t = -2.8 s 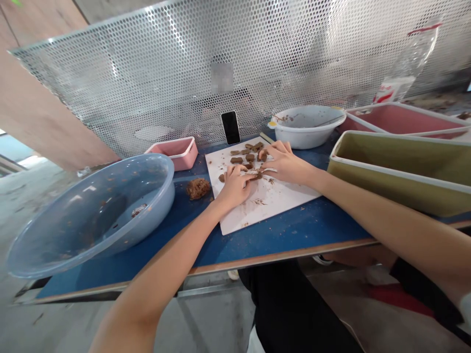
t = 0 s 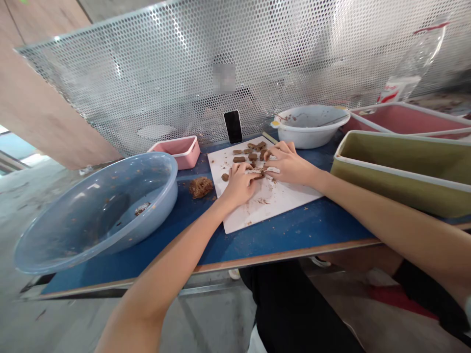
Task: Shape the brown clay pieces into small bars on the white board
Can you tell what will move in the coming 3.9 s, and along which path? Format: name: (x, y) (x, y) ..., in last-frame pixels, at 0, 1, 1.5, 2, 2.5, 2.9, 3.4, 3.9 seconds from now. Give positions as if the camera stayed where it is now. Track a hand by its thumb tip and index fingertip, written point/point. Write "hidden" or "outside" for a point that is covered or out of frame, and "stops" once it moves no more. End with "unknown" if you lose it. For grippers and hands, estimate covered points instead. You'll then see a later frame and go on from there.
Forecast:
left hand: (254, 179)/(263, 177) (253, 179)/(262, 177) (251, 178)/(259, 178) (242, 174)/(249, 175) (243, 174)/(251, 176) (244, 175)/(250, 177) (244, 176)/(252, 176) (251, 178)/(261, 175)

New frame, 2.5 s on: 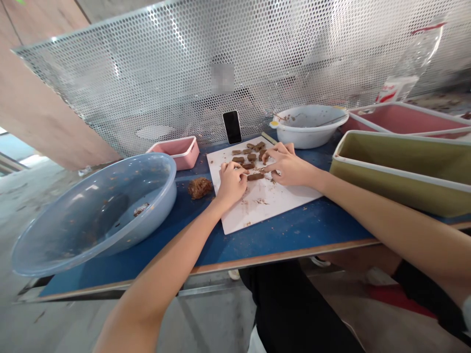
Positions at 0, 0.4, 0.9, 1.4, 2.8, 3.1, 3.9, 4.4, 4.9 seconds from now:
left hand: (242, 175)/(250, 176) (243, 175)/(250, 177) (243, 176)/(251, 177) (250, 179)/(260, 175) (250, 179)/(260, 173) (250, 178)/(260, 173) (250, 178)/(260, 176) stops

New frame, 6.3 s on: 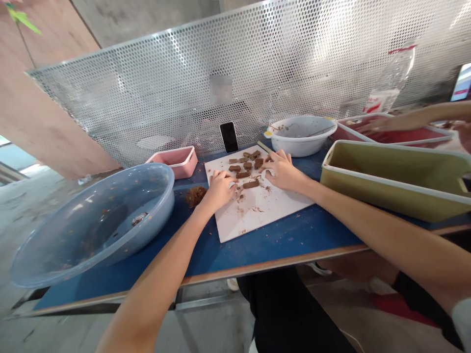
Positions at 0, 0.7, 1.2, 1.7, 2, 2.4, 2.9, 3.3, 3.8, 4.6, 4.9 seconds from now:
small brown clay lump: (220, 185) (220, 185) (220, 185) (220, 185) (220, 185) (220, 185) hidden hidden hidden (222, 184) (236, 176)
left hand: (235, 184)/(239, 183) (253, 187)/(249, 183) (255, 186)/(252, 184) (252, 186)/(248, 184) (251, 187)/(249, 180) (251, 186)/(249, 179) (247, 186)/(242, 181) (247, 187)/(243, 186) (229, 180)/(232, 176) (222, 188)/(221, 189) (239, 180)/(237, 174)
right hand: (265, 172)/(260, 175) (260, 175)/(256, 176) (260, 175)/(256, 177) (260, 175)/(257, 177) (260, 175)/(257, 178) (261, 175)/(257, 177) (261, 174)/(256, 176) (260, 174)/(256, 176) (260, 176)/(256, 178) (259, 177)/(255, 179) (252, 178)/(251, 177)

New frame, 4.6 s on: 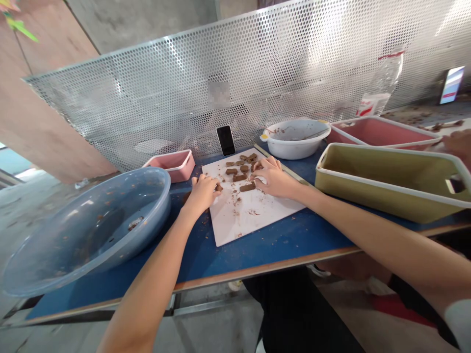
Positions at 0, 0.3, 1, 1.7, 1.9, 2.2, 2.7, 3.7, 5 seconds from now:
small brown clay lump: (219, 187) (232, 180) (249, 179) (248, 181) (247, 181) (247, 181) (245, 181) (246, 179) (251, 177)
left hand: (219, 191)/(218, 192) (236, 183)/(233, 178) (246, 189)/(248, 178) (247, 189)/(246, 181) (247, 187)/(246, 182) (247, 186)/(246, 182) (248, 185)/(247, 179) (249, 185)/(244, 182) (240, 185)/(238, 180)
right hand: (255, 180)/(252, 182) (248, 181)/(247, 180) (244, 185)/(250, 186) (244, 183)/(249, 186) (245, 183)/(246, 185) (246, 181)/(247, 185) (246, 181)/(247, 184) (246, 180)/(247, 179) (252, 172)/(247, 172)

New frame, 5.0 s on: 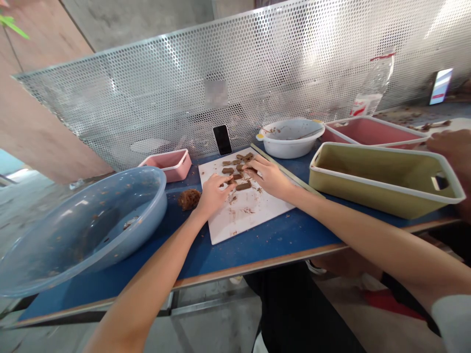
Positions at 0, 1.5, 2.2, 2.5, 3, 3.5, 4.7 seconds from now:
left hand: (235, 184)/(234, 179) (238, 184)/(236, 180) (238, 184)/(235, 180) (238, 184)/(235, 180) (239, 185)/(236, 180) (239, 185)/(237, 180) (220, 183)/(223, 177)
right hand: (247, 171)/(242, 171) (243, 185)/(236, 183) (241, 186)/(242, 185) (245, 179)/(249, 186) (245, 178)/(248, 186) (245, 179)/(246, 187) (242, 183)/(245, 186)

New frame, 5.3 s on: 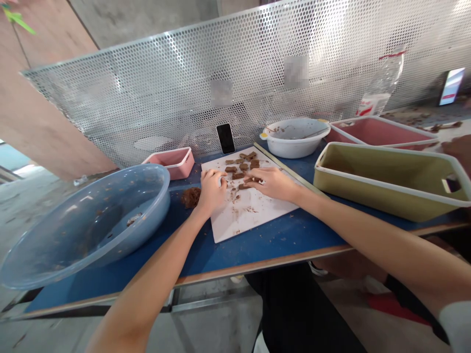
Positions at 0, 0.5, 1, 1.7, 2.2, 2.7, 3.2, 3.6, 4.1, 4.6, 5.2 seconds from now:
small brown clay lump: (249, 179) (248, 179) (245, 178) (245, 177) (248, 174) (255, 165) (249, 175) (247, 176) (250, 175) (248, 175) hidden
left hand: (222, 178)/(228, 177) (227, 176)/(231, 173) (243, 177)/(244, 185) (246, 181)/(245, 185) (244, 180)/(242, 186) (239, 179)/(235, 187) (238, 180)/(236, 187) stops
right hand: (245, 182)/(246, 185) (247, 179)/(256, 188) (246, 180)/(244, 179) (246, 181)/(244, 181) (244, 178)/(246, 179) (251, 166)/(256, 179) (246, 176)/(251, 185) (246, 181)/(244, 180) stops

